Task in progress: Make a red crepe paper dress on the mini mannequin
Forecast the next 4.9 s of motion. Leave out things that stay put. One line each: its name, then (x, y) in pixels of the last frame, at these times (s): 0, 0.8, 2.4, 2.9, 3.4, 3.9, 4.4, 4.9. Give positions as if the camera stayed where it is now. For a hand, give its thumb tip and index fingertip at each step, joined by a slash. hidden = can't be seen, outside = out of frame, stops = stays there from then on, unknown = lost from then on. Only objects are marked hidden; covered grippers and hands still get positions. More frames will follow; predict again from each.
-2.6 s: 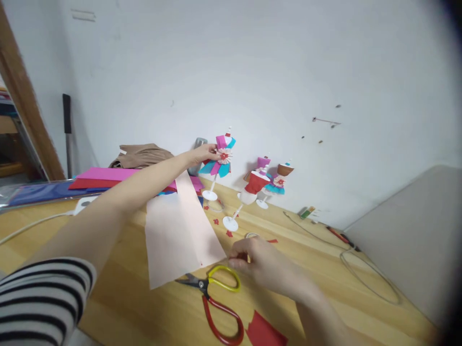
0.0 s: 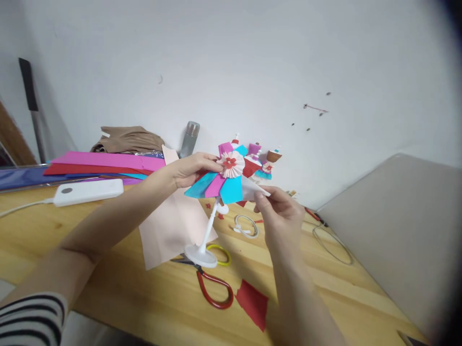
mini mannequin in pink and blue paper dress: (224, 183) (222, 184) (178, 228) (177, 234) (168, 232) (165, 236) stops
white tape roll: (245, 226) (245, 226) (245, 226) (245, 226) (243, 225) (251, 217) (240, 216) (235, 202)
left hand: (225, 173)/(228, 170) (222, 175)/(224, 172) (183, 219)/(184, 223) (180, 223)/(174, 226) (174, 211)/(161, 216) (204, 208)/(208, 211) (215, 226)/(226, 222) (219, 224)/(220, 220)
right hand: (257, 192)/(252, 190) (231, 206)/(229, 186) (235, 225)/(233, 228) (237, 226)/(235, 229) (248, 236)/(248, 237) (259, 229)/(263, 230) (255, 233)/(256, 228) (246, 218)/(249, 214)

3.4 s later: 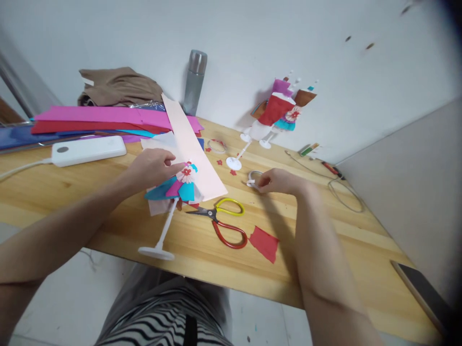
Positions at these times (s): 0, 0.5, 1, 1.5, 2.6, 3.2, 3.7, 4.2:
white tape roll: (256, 179) (271, 169) (262, 166) (257, 151) (241, 162) (240, 156) stops
left hand: (183, 167)/(169, 173) (220, 159)/(224, 162) (233, 179)/(245, 174) (236, 177)/(236, 173) (222, 156)/(225, 162) (223, 161)/(232, 152) (231, 172)/(241, 156) (237, 162)/(242, 164)
right hand: (262, 189)/(262, 190) (280, 181)/(283, 181) (284, 183)/(280, 178) (274, 166)/(273, 164) (250, 179)/(251, 176) (250, 165)/(248, 168) (247, 164)/(245, 170) (247, 164)/(244, 169)

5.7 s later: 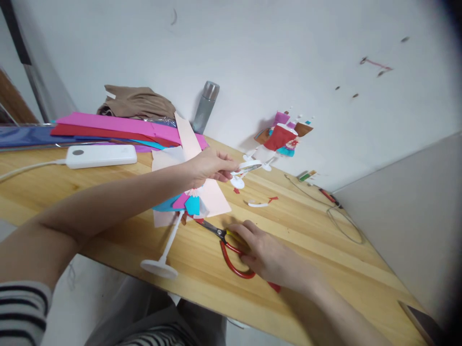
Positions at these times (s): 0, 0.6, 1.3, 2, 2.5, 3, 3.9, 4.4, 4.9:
white tape roll: (249, 166) (251, 175) (253, 179) (255, 182) (244, 158) (254, 181) (255, 202) (252, 221) hidden
scissors with red and yellow handles: (227, 239) (273, 226) (261, 213) (255, 215) (251, 226) (233, 238) stops
small cut piece of tape: hidden hidden hidden hidden hidden hidden hidden (229, 196) (217, 197)
left hand: (242, 166)/(239, 169) (242, 175)/(240, 179) (242, 180)/(238, 183) (244, 189)/(242, 192) (236, 169)/(233, 171) (242, 181)/(240, 182) (244, 198)/(240, 199) (227, 201)/(222, 196) (207, 200)/(205, 196)
right hand: (251, 256)/(227, 230) (304, 240)/(250, 218) (286, 213)/(243, 209) (263, 209)/(239, 210) (237, 233)/(235, 223) (271, 212)/(266, 206) (267, 214)/(266, 205) (268, 238)/(259, 227) (217, 207)/(219, 204)

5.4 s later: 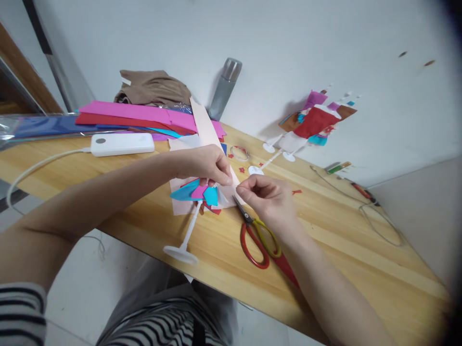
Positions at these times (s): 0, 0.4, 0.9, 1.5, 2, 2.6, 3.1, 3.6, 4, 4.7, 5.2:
small cut piece of tape: (235, 189) (235, 196) (232, 191) (229, 194) (225, 194) (225, 194) (227, 192) hidden hidden hidden hidden
left hand: (229, 187)/(226, 186) (224, 176)/(228, 173) (227, 187)/(225, 190) (217, 192)/(214, 196) (206, 191)/(203, 191) (209, 187)/(204, 192) (211, 190)/(206, 193) (218, 186)/(211, 194) (214, 170)/(217, 170) (207, 167)/(219, 176) (213, 187)/(217, 192)
right hand: (235, 188)/(242, 195) (237, 190)/(242, 199) (235, 193)/(239, 204) (234, 194)/(237, 204) (237, 193)/(233, 197) (231, 188)/(226, 187) (227, 191)/(229, 193) (234, 194)/(235, 202) (223, 199)/(225, 210) (218, 195)/(222, 202) (217, 196)/(220, 203)

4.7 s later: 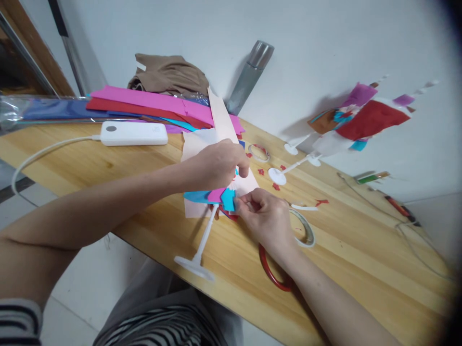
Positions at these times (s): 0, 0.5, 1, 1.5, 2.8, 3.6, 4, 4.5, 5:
mini mannequin in pink and blue paper dress: (219, 197) (221, 202) (222, 203) stops
left hand: (227, 166)/(240, 177) (232, 189)/(235, 196) (229, 193)/(233, 203) (229, 195)/(231, 200) (229, 198)/(228, 200) (225, 195)/(235, 201) (227, 198)/(233, 203) (227, 199)/(233, 204) (230, 196)/(235, 202)
right hand: (237, 199)/(241, 208) (236, 200)/(238, 208) (236, 201)/(235, 207) (240, 204)/(234, 201) (240, 205)/(233, 208) (238, 200)/(236, 207) (240, 200)/(237, 206) (242, 202)/(241, 202) (241, 202)/(237, 209)

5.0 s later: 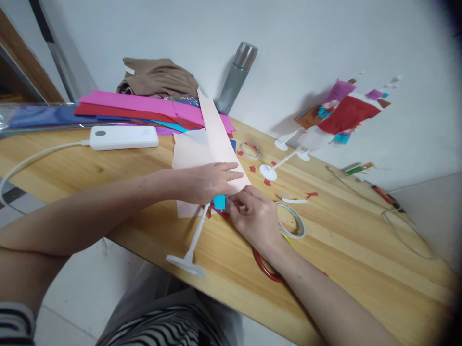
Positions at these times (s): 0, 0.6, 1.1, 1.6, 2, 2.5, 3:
left hand: (220, 194)/(226, 200) (223, 187)/(232, 197) (221, 193)/(221, 198) (216, 191)/(223, 198) (217, 192)/(221, 199) (216, 195)/(214, 203) (214, 197)/(217, 205)
right hand: (232, 200)/(229, 206) (232, 201)/(229, 210) (230, 200)/(225, 204) (233, 200)/(228, 196) (232, 204)/(228, 208) (225, 201)/(222, 210) (227, 200)/(224, 208)

